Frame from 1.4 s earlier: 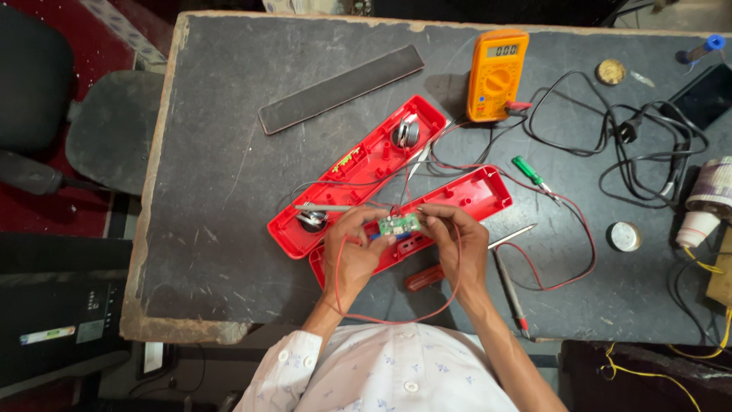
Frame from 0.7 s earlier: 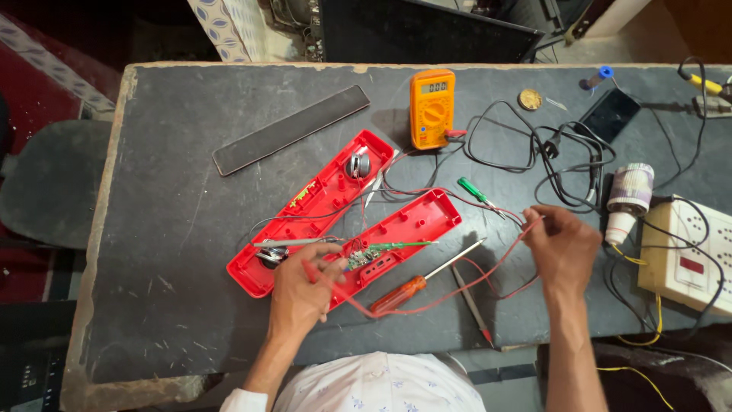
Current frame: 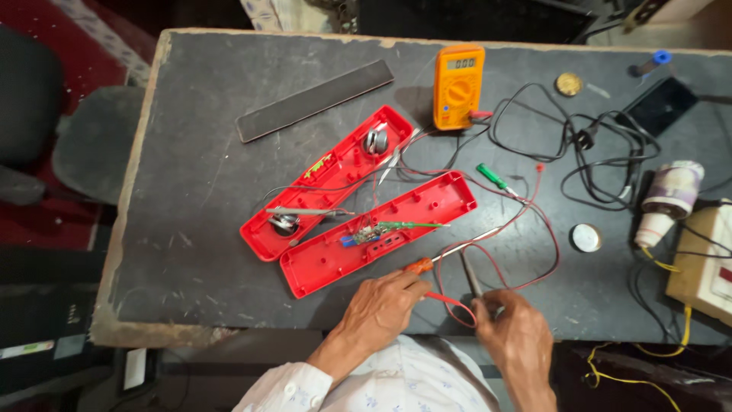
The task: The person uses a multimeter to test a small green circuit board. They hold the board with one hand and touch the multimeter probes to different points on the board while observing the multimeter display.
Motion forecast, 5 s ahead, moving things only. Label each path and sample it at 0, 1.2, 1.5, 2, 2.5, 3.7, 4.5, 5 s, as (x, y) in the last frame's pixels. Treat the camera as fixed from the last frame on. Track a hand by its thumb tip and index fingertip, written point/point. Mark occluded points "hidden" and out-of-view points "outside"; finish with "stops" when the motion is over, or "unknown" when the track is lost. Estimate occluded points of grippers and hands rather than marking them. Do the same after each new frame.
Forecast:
small green circuit board: (369, 235) (369, 235) (369, 235) (369, 235) (369, 235) (369, 235) (369, 235) (360, 248)
grey multimeter probe with red lead: (474, 282) (429, 277) (390, 246) (335, 259) (317, 271) (350, 302) (413, 264) (383, 270)
grey multimeter probe with black lead: (302, 212) (302, 212) (302, 212) (302, 212) (298, 218) (356, 297) (282, 232) (277, 220)
left hand: (419, 298)/(423, 290) (404, 254)/(400, 240) (395, 252)/(381, 240) (334, 264)/(337, 240) (322, 297)/(333, 285) (354, 288)/(349, 262) (296, 231)/(306, 232) (302, 234)/(309, 243)
right hand: (480, 306)/(489, 302) (424, 280)/(423, 261) (410, 282)/(409, 263) (457, 230)/(456, 221) (330, 221)/(334, 213) (368, 308)/(363, 280) (412, 241)/(405, 241) (372, 281)/(368, 251)

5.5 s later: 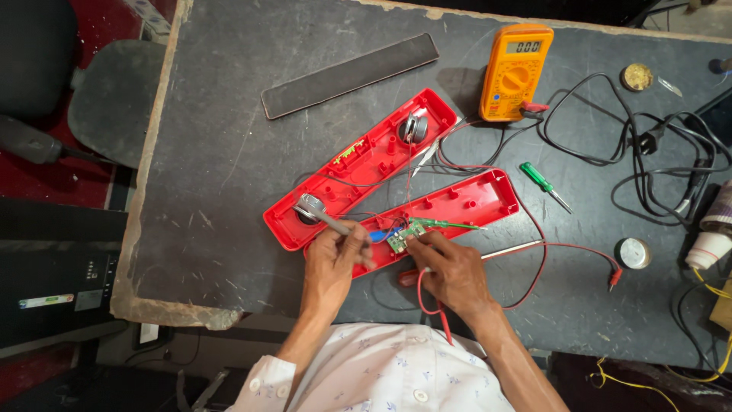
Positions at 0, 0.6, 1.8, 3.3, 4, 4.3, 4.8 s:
grey multimeter probe with red lead: (428, 261) (427, 261) (447, 264) (444, 280) (445, 271) (439, 276) (436, 275)
grey multimeter probe with black lead: (331, 222) (343, 236) (346, 242) stops
left hand: (364, 231)/(368, 235) (386, 245)/(385, 238) stops
right hand: (415, 259)/(409, 241) (412, 252)/(410, 240) (438, 239)/(436, 223) (425, 261)/(423, 250) (423, 255)/(419, 246) (415, 259)/(417, 247) (412, 257)/(414, 245)

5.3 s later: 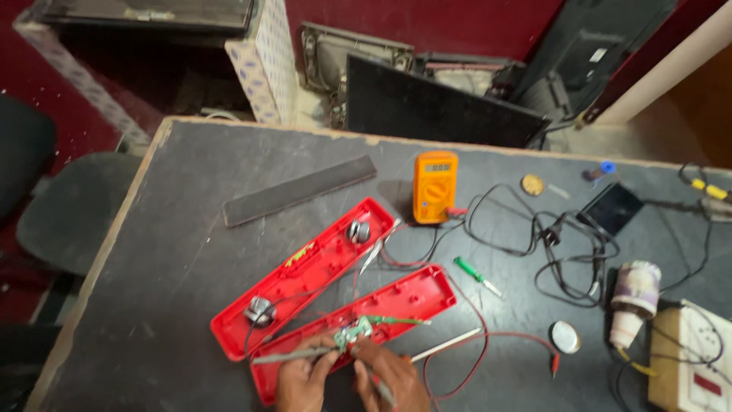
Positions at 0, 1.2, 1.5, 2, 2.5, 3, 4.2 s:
grey multimeter probe with red lead: (381, 387) (379, 369) (379, 369) (378, 372) (381, 373) (382, 367) (384, 361)
grey multimeter probe with black lead: (293, 356) (299, 341) stops
left hand: (333, 354)/(333, 342) (339, 341)/(340, 332) stops
right hand: (358, 363)/(358, 352) (356, 355)/(356, 336) (355, 353)/(357, 335) (353, 354)/(355, 336) (355, 354)/(356, 337) (357, 350)/(359, 333) (360, 348)/(360, 334)

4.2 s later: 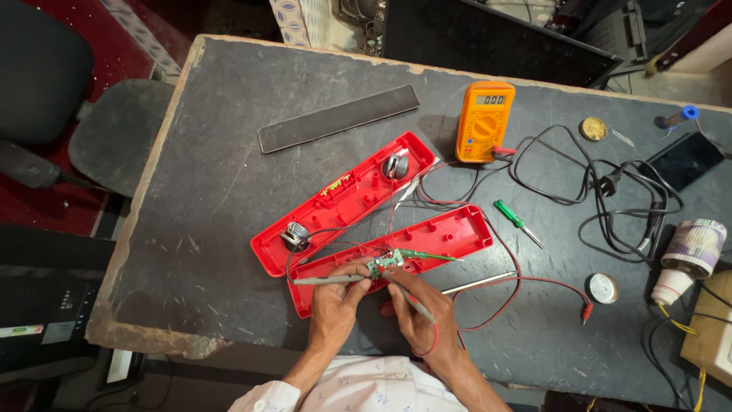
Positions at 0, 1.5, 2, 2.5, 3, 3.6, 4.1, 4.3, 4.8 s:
grey multimeter probe with red lead: (415, 302) (422, 308) (442, 301) (441, 298) (429, 278) (434, 280) stops
right hand: (391, 287)/(391, 275) (399, 290)/(396, 279) (423, 280)/(417, 273) (422, 279)/(419, 272) (408, 273)/(416, 259) (408, 273)/(417, 264) (408, 274)/(421, 265) stops

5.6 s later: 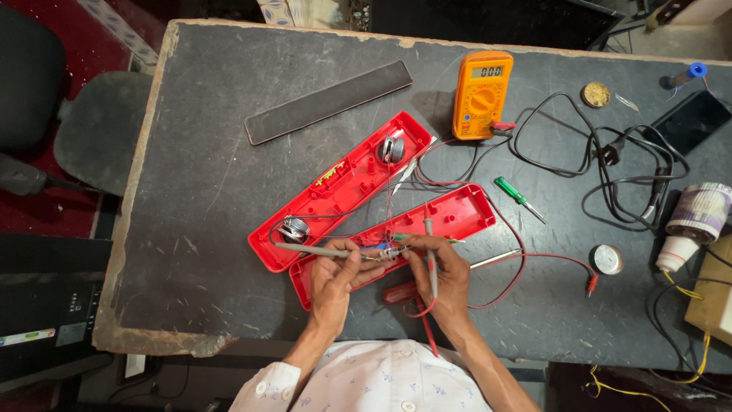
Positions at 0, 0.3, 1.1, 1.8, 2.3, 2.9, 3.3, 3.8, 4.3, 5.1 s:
small green circuit board: (387, 251) (389, 243) (387, 238) (380, 234) (384, 236) (385, 238) (385, 240) (386, 242) (385, 240) (382, 234)
grey multimeter probe with red lead: (431, 257) (428, 255) (426, 254) (463, 247) (456, 246) (457, 242) stops
grey multimeter probe with black lead: (313, 250) (312, 241) (336, 243) (324, 240) (326, 238) (328, 238) (328, 238) (333, 245) (329, 240) (328, 239)
left hand: (354, 251)/(358, 249) (349, 253)/(355, 244) (385, 253)/(372, 216) (381, 239)/(382, 235) (384, 241)/(386, 237) (385, 245)/(389, 236) (382, 248)/(386, 235) (385, 252)/(388, 235) (385, 248)/(389, 236) (386, 242)/(389, 234)
right hand: (408, 252)/(411, 241) (404, 248)/(406, 234) (403, 246)/(402, 228) (465, 241)/(435, 230) (470, 237)/(433, 235) (462, 229)/(432, 236) stops

